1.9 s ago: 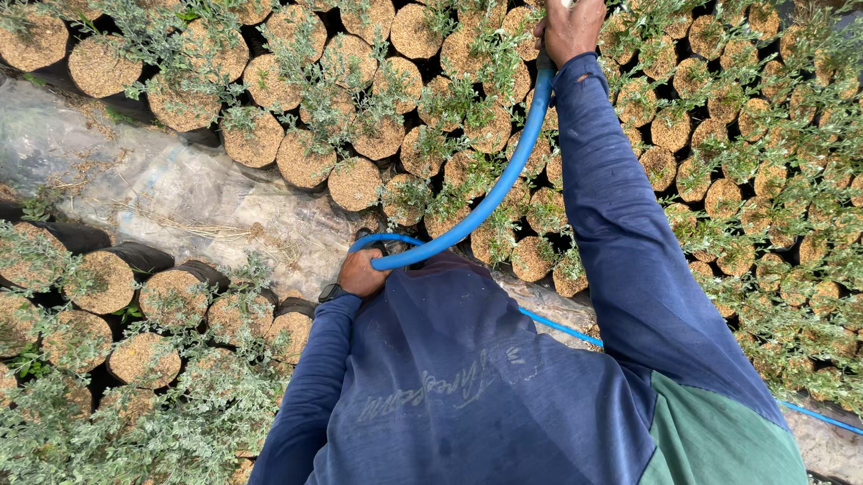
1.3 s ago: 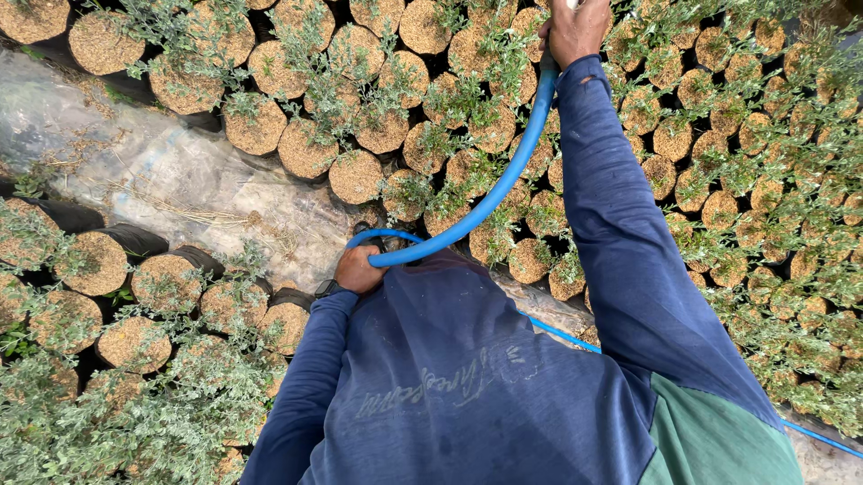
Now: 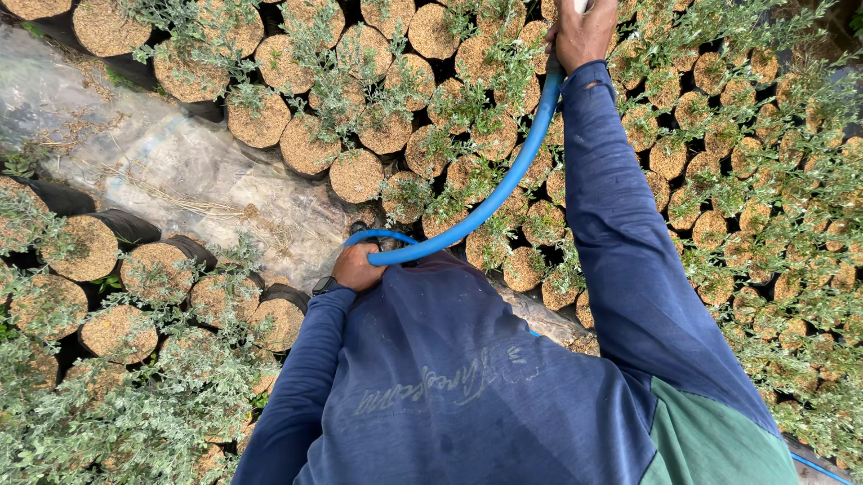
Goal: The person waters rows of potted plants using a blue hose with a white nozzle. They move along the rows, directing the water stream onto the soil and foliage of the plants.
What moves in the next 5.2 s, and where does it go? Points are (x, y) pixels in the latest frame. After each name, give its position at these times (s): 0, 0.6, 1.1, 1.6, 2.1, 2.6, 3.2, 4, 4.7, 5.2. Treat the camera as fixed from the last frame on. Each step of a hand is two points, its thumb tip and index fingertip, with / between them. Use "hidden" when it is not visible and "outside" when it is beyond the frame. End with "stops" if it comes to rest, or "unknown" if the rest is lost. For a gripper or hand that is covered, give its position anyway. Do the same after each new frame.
right hand: outside/(566, 1) outside outside/(574, 2) (579, 14)/(578, 21) (584, 19)/(584, 25) (592, 11)/(589, 21) (595, 9)/(594, 19) (593, 5)/(592, 17) (586, 3)/(588, 9) (580, 1)/(582, 8)

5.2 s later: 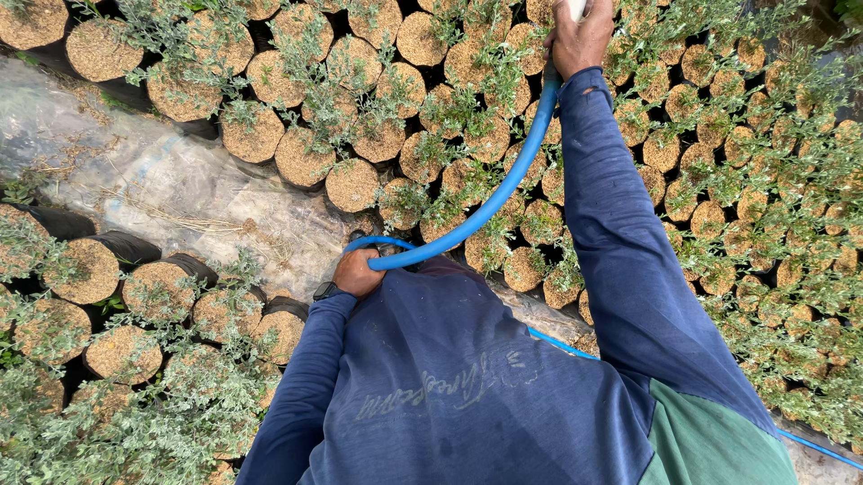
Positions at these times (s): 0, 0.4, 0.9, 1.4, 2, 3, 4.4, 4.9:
blue hose with white nozzle: (499, 198) (499, 199) (497, 200) (497, 200) (499, 201) (498, 205) (502, 219) (505, 220)
right hand: (564, 1)/(567, 7) (561, 2)/(563, 7) (556, 2)/(561, 5) (552, 2)/outside (554, 7)/outside (549, 11)/outside (563, 33)/(582, 7) (568, 38)/(585, 17)

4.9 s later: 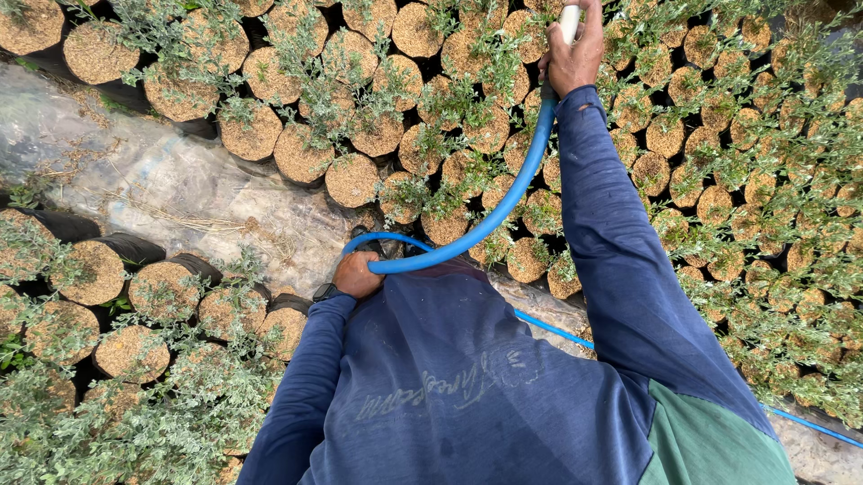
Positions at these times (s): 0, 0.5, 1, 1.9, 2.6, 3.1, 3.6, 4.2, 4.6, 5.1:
blue hose with white nozzle: (499, 213) (500, 215) (499, 212) (495, 208) (492, 204) (491, 205) (490, 206) (484, 201) (459, 214) (451, 208)
left hand: (384, 266)/(376, 273) (385, 267)/(379, 272) (387, 269)/(378, 273) (384, 270)/(376, 276) (382, 270)/(374, 275) (382, 271)/(374, 276) (383, 273)/(375, 279) (374, 271)/(364, 275) (356, 273)/(348, 280) (355, 273)/(349, 276)
right hand: (555, 25)/(571, 2) (562, 27)/(578, 0) (563, 24)/outside (555, 15)/outside (547, 10)/outside (543, 9)/outside (540, 12)/outside (544, 46)/(549, 46) (504, 87)/(504, 87) (500, 66)/(502, 64)

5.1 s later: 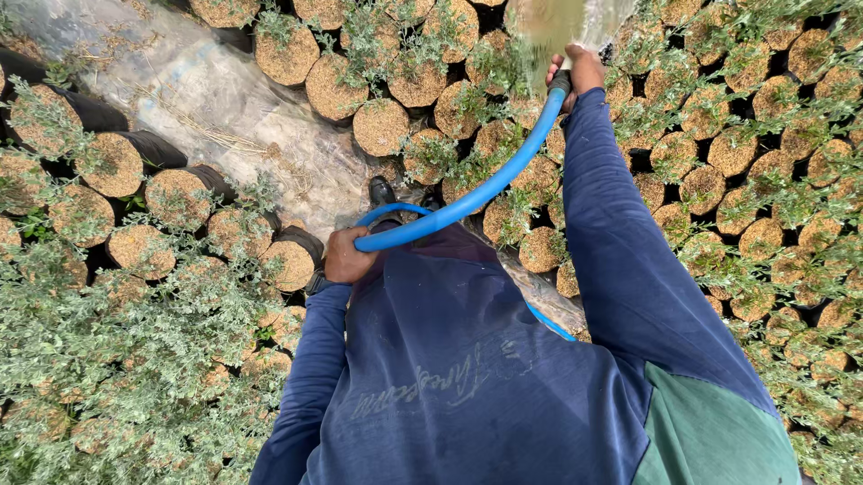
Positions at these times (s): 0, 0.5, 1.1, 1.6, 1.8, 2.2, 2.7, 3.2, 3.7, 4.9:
blue hose with white nozzle: (485, 193) (489, 181) (499, 176) (474, 192) (465, 203) (450, 232) (440, 263) (426, 279) (415, 283) (435, 285)
left hand: (376, 240)/(369, 241) (381, 242)/(369, 248) (393, 245)/(379, 250) (370, 254)/(355, 261) (361, 265)/(349, 271) (349, 287)/(338, 295) (347, 311)/(332, 321) (339, 327)/(322, 339) (334, 333)/(317, 346) (342, 331)/(333, 335)
right hand: (572, 49)/(574, 47) (575, 28)/(578, 26) (589, 20)/(595, 18) (546, 49)/(547, 47) (528, 65)/(528, 64) (501, 104)/(497, 109) (476, 137)/(472, 143) (448, 156)/(445, 162) (421, 167)/(417, 174) (468, 183)/(470, 187)

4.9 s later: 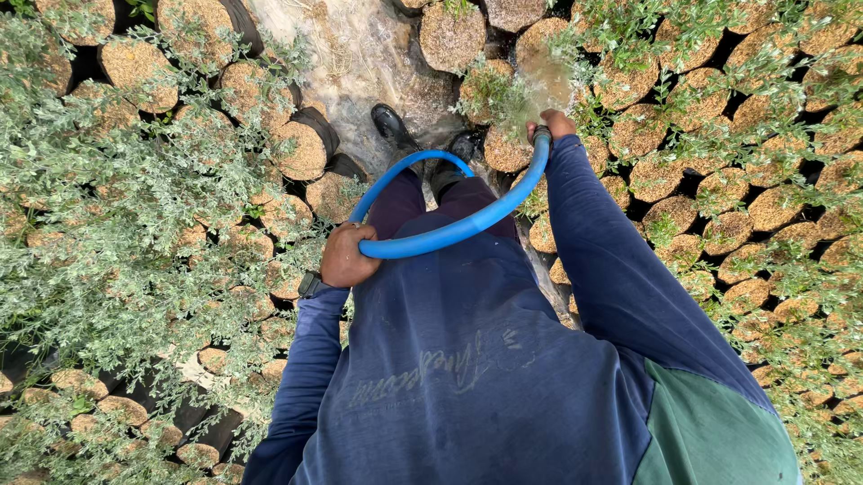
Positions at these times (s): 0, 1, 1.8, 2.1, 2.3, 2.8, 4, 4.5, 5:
blue hose with white nozzle: (480, 220) (526, 198) (567, 167) (565, 169) (560, 175) (531, 181) (473, 191) (459, 198) (462, 199)
left hand: (378, 247)/(369, 249) (403, 237)/(392, 240) (444, 225)/(427, 224) (443, 225)/(426, 227) (437, 228)/(420, 231) (413, 238)/(398, 240) (373, 245)/(365, 249) (365, 248)/(358, 252) (366, 248)/(358, 251)
right hand: (543, 111)/(542, 116) (648, 50)/(647, 48) (746, 11)/(748, 6) (735, 19)/(735, 14) (710, 27)/(708, 26) (648, 36)/(647, 37) (544, 66)/(546, 74) (507, 57)/(505, 62) (516, 56)/(514, 61)

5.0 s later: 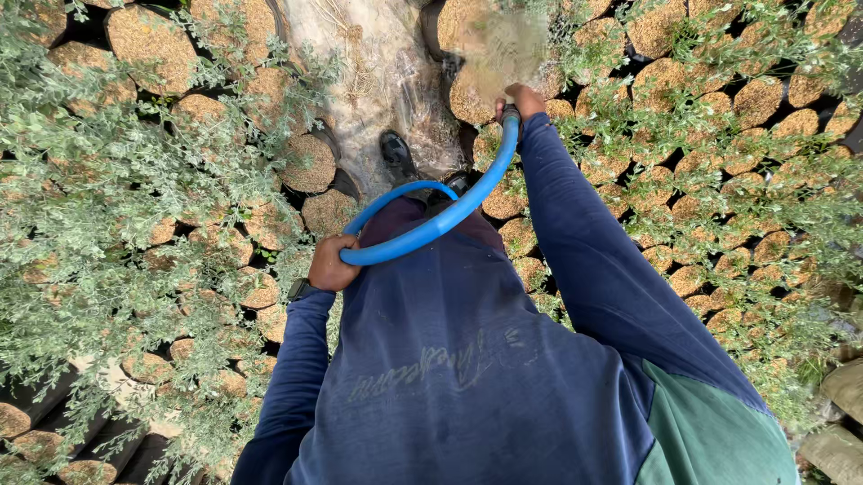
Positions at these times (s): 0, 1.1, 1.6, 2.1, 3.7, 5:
blue hose with white nozzle: (454, 214) (466, 201) (472, 178) (523, 142) (633, 104) (555, 136)
left hand: (361, 254)/(353, 257) (374, 251)/(364, 253) (369, 212)/(361, 206) (435, 173)/(424, 164) (569, 162)/(537, 164) (511, 175)/(482, 177)
right hand: (509, 87)/(507, 92) (551, 77)/(546, 82) (572, 68)/(563, 72) (631, 63)/(627, 65) unknown

